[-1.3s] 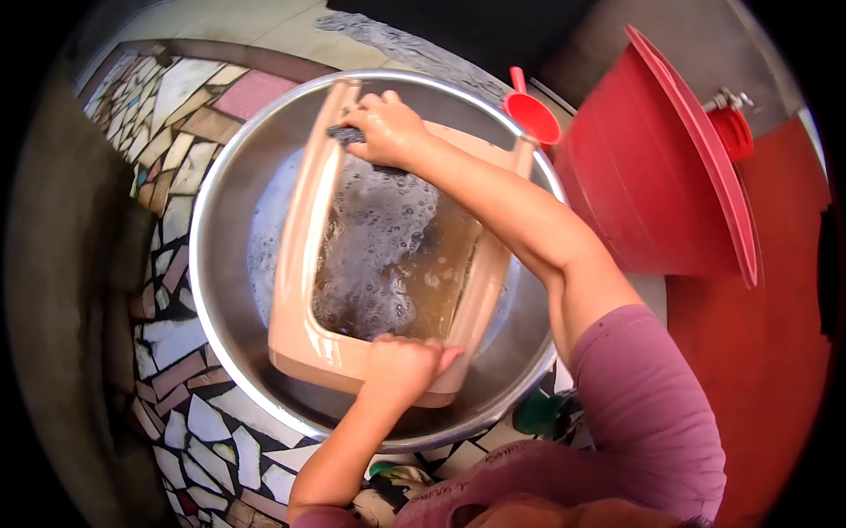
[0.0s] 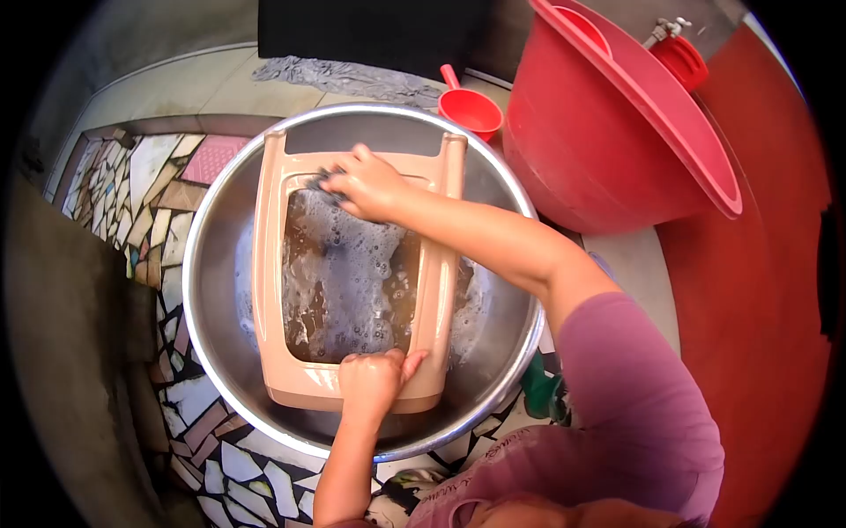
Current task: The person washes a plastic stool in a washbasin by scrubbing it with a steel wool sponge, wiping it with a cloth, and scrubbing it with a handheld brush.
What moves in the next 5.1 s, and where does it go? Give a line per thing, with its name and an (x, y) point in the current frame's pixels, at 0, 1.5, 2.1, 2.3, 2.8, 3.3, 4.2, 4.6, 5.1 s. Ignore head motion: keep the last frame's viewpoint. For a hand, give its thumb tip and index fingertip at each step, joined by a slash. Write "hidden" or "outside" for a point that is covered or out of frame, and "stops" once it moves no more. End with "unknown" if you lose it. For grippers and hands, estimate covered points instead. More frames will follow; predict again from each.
beige plastic stool: (360, 271) (360, 264) (339, 270) (341, 267) (369, 270) (360, 278) (357, 266) (353, 263) (379, 247)
gray steel wool sponge: (330, 187) (508, 211) (463, 238) (453, 244) (465, 325) (417, 197) (367, 126) (369, 127) (385, 137)
left hand: (426, 356)/(394, 371) (283, 349)/(322, 329) (247, 331)/(270, 351) (247, 328)/(256, 337) (435, 325)/(417, 348) (439, 319)/(420, 339) (437, 327)/(421, 349) (437, 329)/(421, 353) (411, 347)/(399, 378)
right hand: (353, 205)/(342, 189) (506, 186)/(500, 183) (432, 262)/(438, 254) (442, 244)/(443, 236) (449, 326)/(453, 301) (413, 215)/(417, 197) (363, 125)/(366, 114) (362, 125)/(364, 113) (436, 267)/(431, 256)

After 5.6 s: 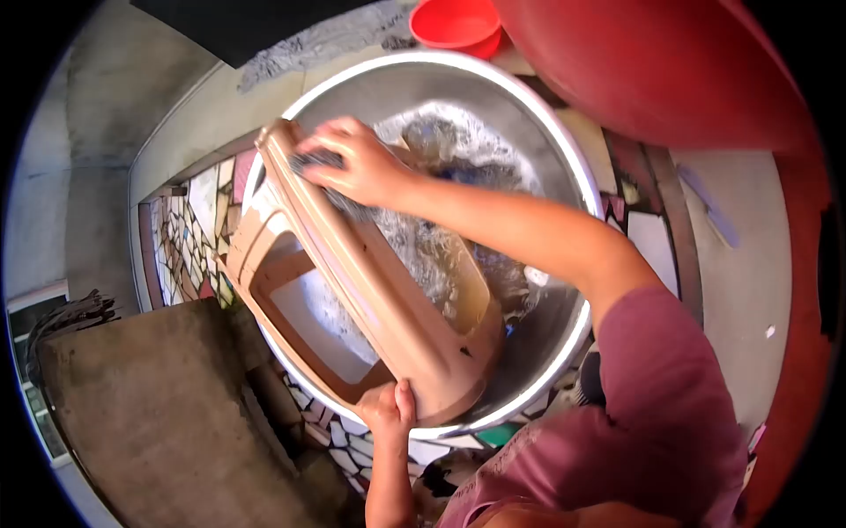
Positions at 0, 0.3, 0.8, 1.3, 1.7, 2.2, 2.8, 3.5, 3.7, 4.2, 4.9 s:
beige plastic stool: (364, 280) (357, 282) (362, 287) (368, 293) (356, 292) (349, 290) (349, 294) (355, 280) stops
gray steel wool sponge: (324, 172) (399, 302) (413, 303) (469, 268) (478, 257) (331, 196) (297, 227) (440, 168) (433, 170) (410, 174) (359, 180)
left hand: (401, 378)/(398, 399) (391, 376)/(392, 395) (393, 370)/(395, 381) (389, 377)/(395, 392) (361, 390)/(368, 407) (353, 382)/(358, 406) (358, 388)/(362, 412) (354, 391)/(360, 415) stops
right hand: (318, 190)/(313, 160) (398, 322)/(387, 310) (421, 334)/(411, 320) (489, 277)/(476, 272) (483, 256)/(475, 245) (308, 194)/(312, 178) (287, 208)/(293, 194) (435, 165)/(433, 155) (462, 173)/(456, 159) (392, 171)/(390, 158) (369, 181)/(367, 172)

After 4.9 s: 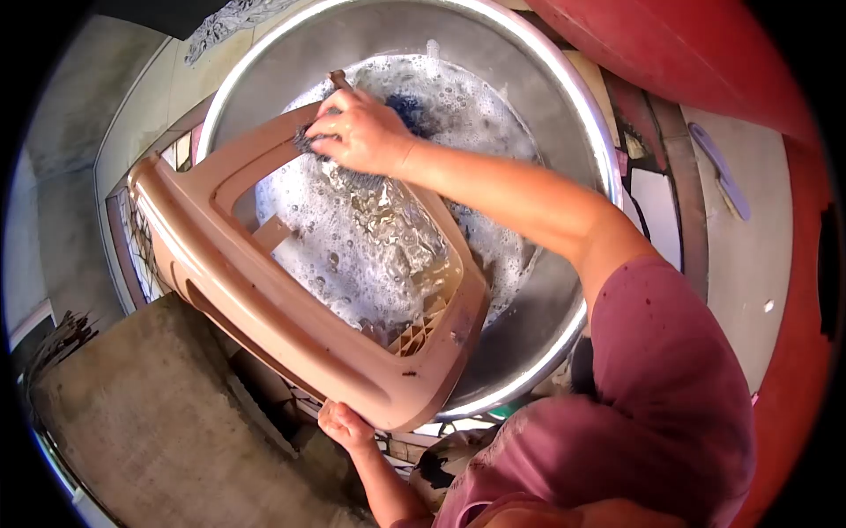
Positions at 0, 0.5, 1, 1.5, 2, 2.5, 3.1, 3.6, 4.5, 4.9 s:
beige plastic stool: (317, 264) (320, 262) (317, 261) (317, 264) (309, 285) (300, 296) (300, 301) (314, 302) (310, 282) (308, 297)
gray steel wool sponge: (315, 143) (324, 139) (301, 157) hidden hidden hidden hidden hidden hidden hidden
blue cloth: (407, 114) (407, 114) (407, 114) (400, 148) (337, 184) (157, 280) (395, 392) (443, 320) (402, 131) (402, 148)
left hand: (336, 402)/(347, 416) (338, 398)/(347, 417) (327, 397)/(343, 413) (327, 399)/(346, 414) (331, 397)/(347, 413) (324, 391)/(341, 407) (330, 389)/(348, 398) (320, 392)/(338, 405) stops
right hand: (327, 143)/(325, 131) (324, 144)/(321, 133) (293, 151)/(286, 145) (432, 167)/(403, 130) (345, 155)/(317, 138) (185, 276)/(173, 249) (419, 379)/(389, 374) (477, 321)/(451, 333) (439, 82)/(415, 76) (496, 236)/(472, 222)

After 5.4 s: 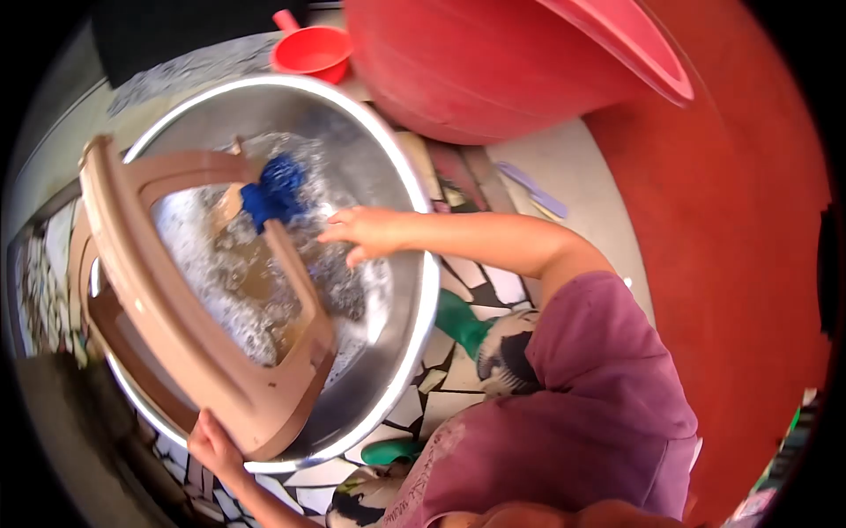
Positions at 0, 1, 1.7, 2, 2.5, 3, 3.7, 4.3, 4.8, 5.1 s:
beige plastic stool: (201, 297) (186, 296) (178, 306) (178, 312) (175, 308) (179, 306) (173, 307) (184, 299) (185, 301) (195, 294)
purple handheld brush: (533, 190) (335, 220) (331, 220) (252, 223) (231, 352) (172, 267) (143, 210) (186, 135) (148, 154) (88, 227)
left hand: (200, 411)/(216, 432) (229, 364)/(234, 388) (221, 372)/(227, 397) (204, 390)/(214, 416) (193, 398)/(210, 417) (192, 396)/(209, 414) (231, 367)/(237, 387) (270, 342)/(268, 366) (277, 346)/(273, 374) (289, 344)/(280, 371)
right hand: (356, 257)/(333, 234) (347, 218)/(325, 218) (328, 222)/(326, 178) (287, 250)/(249, 199) (247, 327)/(208, 312) (229, 308)/(193, 295) (206, 242)/(169, 225) (226, 159)/(207, 132) (171, 156)/(155, 139) (115, 216)/(102, 204)

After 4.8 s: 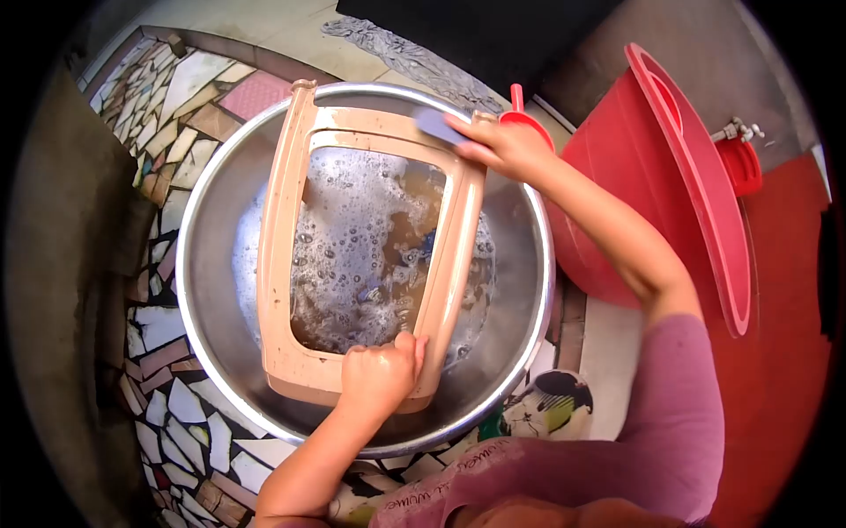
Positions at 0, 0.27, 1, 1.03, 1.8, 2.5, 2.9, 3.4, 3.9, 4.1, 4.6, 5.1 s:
beige plastic stool: (368, 251) (376, 253) (367, 258) (367, 256) (355, 259) (360, 259) (359, 259) (353, 256) (355, 262) (361, 266) (351, 282) (337, 291)
purple handheld brush: (447, 129) (342, 112) (384, 141) (353, 135) (390, 159) (287, 180) (328, 123) (329, 82) (330, 89) (347, 94) (325, 133) (270, 333)
left hand: (425, 343)/(403, 361) (434, 348)/(410, 362) (428, 355)/(403, 368) (426, 353)/(401, 367) (415, 353)/(391, 366) (423, 364)/(397, 378) (424, 368)/(399, 380) (417, 367)/(393, 378) (417, 371)/(390, 383) (421, 373)/(395, 383) (414, 371)/(390, 379) (410, 367)/(398, 360)
right hand: (448, 145)/(436, 117) (362, 132)/(349, 107) (403, 165)/(384, 129) (374, 160)/(355, 126) (412, 180)/(391, 149) (300, 193)/(300, 164) (333, 138)/(333, 116) (337, 96)/(339, 77) (349, 107)/(343, 85) (360, 109)/(357, 88) (325, 175)/(323, 144) (294, 316)/(274, 284)

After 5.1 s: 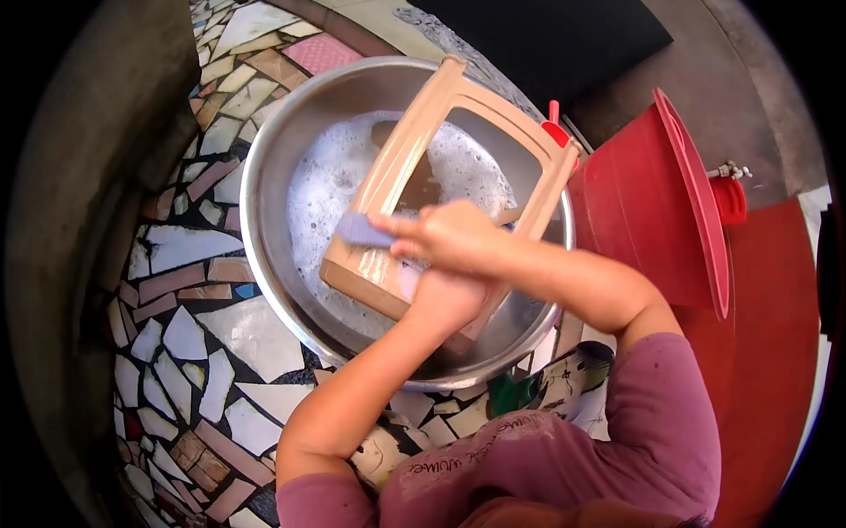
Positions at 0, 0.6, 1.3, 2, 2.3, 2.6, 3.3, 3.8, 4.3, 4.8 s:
beige plastic stool: (443, 209) (440, 214) (436, 223) (425, 228) (422, 236) (420, 237) (411, 224) (423, 241) (450, 232) (438, 228)
purple handheld brush: (373, 232) (361, 261) (447, 286) (427, 302) (358, 262) (323, 206) (325, 285) (486, 342) (484, 330) (459, 324)
left hand: (498, 278)/(481, 277) (488, 292)/(481, 280) (491, 336)/(493, 313) (491, 318)/(490, 301) (478, 333)/(492, 302) (481, 332)/(493, 303) (481, 312)/(489, 289) (430, 256)/(420, 267) (427, 241)/(412, 241) (396, 224)/(382, 231)
right hand: (408, 217)/(391, 188) (395, 257)/(374, 229) (453, 305)/(430, 268) (434, 321)/(417, 287) (381, 285)/(359, 251) (342, 232)/(334, 205) (365, 300)/(336, 268) (494, 370)/(488, 335) (484, 356)/(484, 320) (470, 354)/(469, 319)

